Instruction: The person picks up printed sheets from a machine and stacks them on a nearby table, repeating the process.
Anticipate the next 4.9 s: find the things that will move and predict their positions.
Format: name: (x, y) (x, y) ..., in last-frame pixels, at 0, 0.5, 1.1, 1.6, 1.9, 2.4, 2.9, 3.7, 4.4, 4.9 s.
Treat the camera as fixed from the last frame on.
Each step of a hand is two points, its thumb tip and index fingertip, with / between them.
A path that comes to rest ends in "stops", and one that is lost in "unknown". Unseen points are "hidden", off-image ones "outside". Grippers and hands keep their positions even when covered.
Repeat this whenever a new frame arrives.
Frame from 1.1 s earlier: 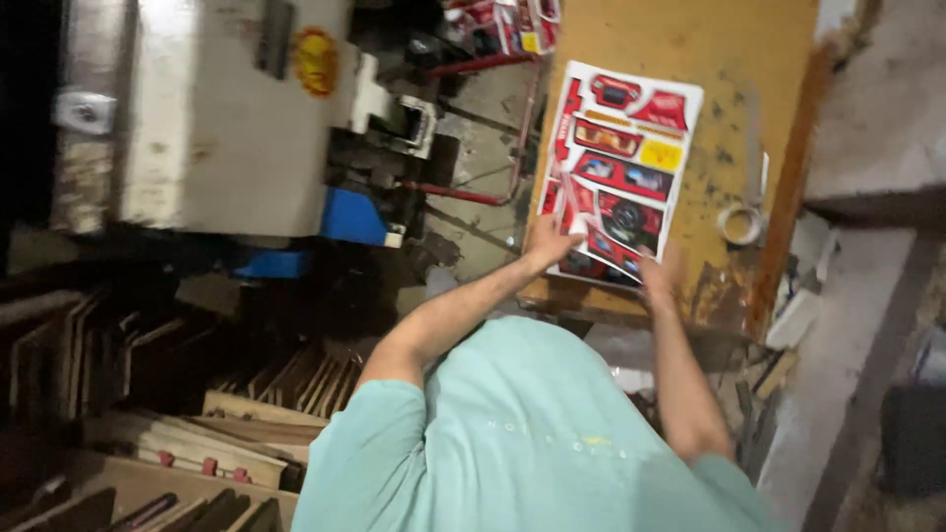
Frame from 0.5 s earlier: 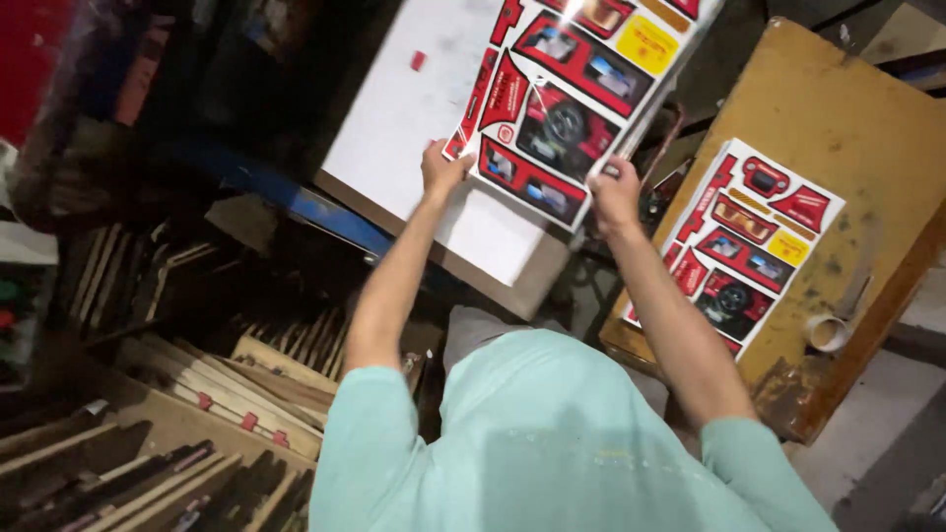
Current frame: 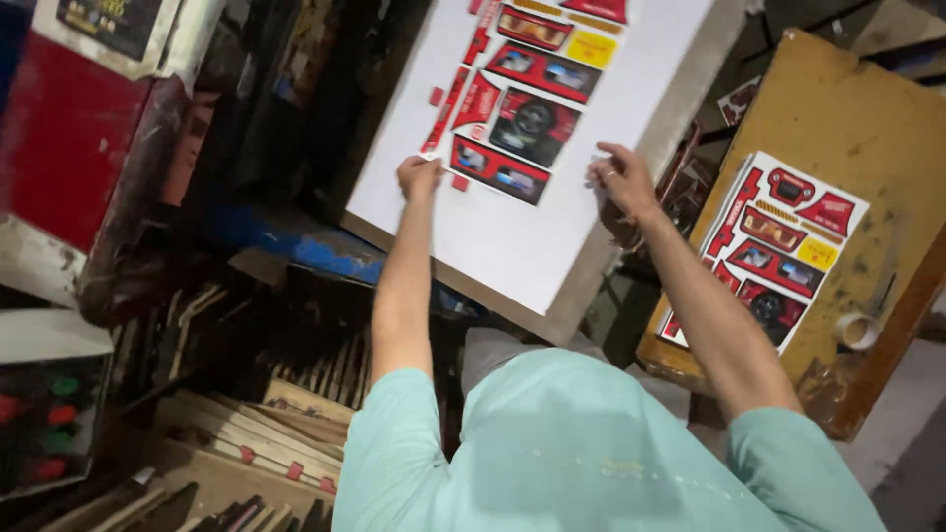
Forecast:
red printed sticker sheet: (540, 77) hidden hidden hidden (450, 78) hidden hidden hidden hidden hidden
red printed sticker sheet: (769, 259) (769, 259) (766, 260) (693, 231) (584, 101) (538, 86) hidden hidden (477, 59) hidden
red printed sticker sheet: hidden hidden hidden (765, 256) (765, 256) (765, 256) (765, 256) (762, 261) (578, 93) (530, 79)
left hand: (439, 163)/(432, 163) (491, 248)/(476, 231) (699, 330)/(692, 313) (660, 258)/(653, 235) (481, 184)/(476, 179) (453, 162)/(443, 163) (503, 249)/(495, 232) (739, 321)/(726, 268) (484, 175)/(477, 170) (443, 164)/(438, 167)
right hand: (599, 164)/(596, 148) (656, 316)/(672, 323) (713, 326)/(710, 321) (711, 293)/(701, 264) (606, 208)/(611, 185) (583, 186)/(581, 168) (658, 301)/(682, 307) (742, 330)/(749, 319) (601, 186)/(610, 165) (591, 171)/(588, 157)

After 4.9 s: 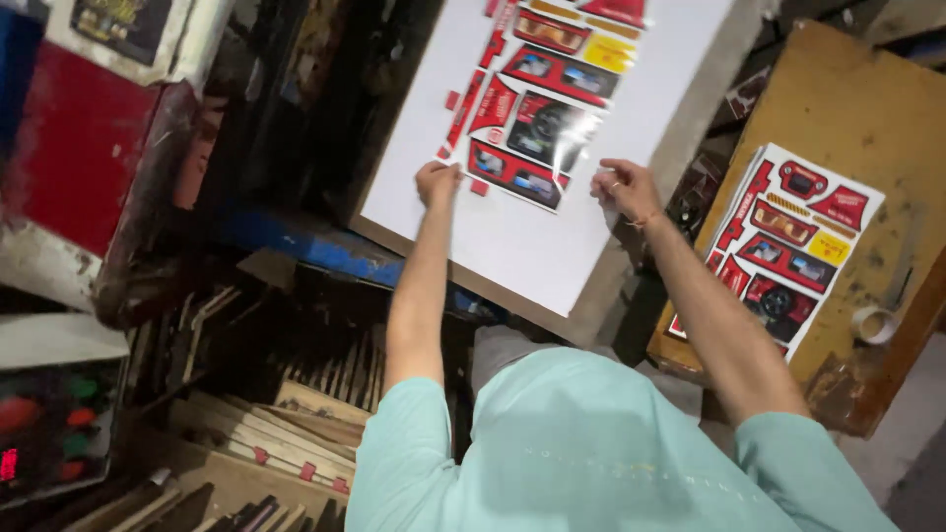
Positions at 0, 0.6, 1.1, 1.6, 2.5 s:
red printed sticker sheet: (783, 254) (783, 254) (762, 252) (719, 212) (549, 86)
left hand: (459, 166)/(453, 169) (599, 274)/(598, 260) (711, 323)/(703, 316) (709, 267)/(707, 242) (464, 172)/(458, 173)
right hand: (607, 176)/(605, 161) (672, 323)/(694, 330) (728, 330)/(729, 325) (750, 298)/(739, 271) (609, 192)/(603, 169)

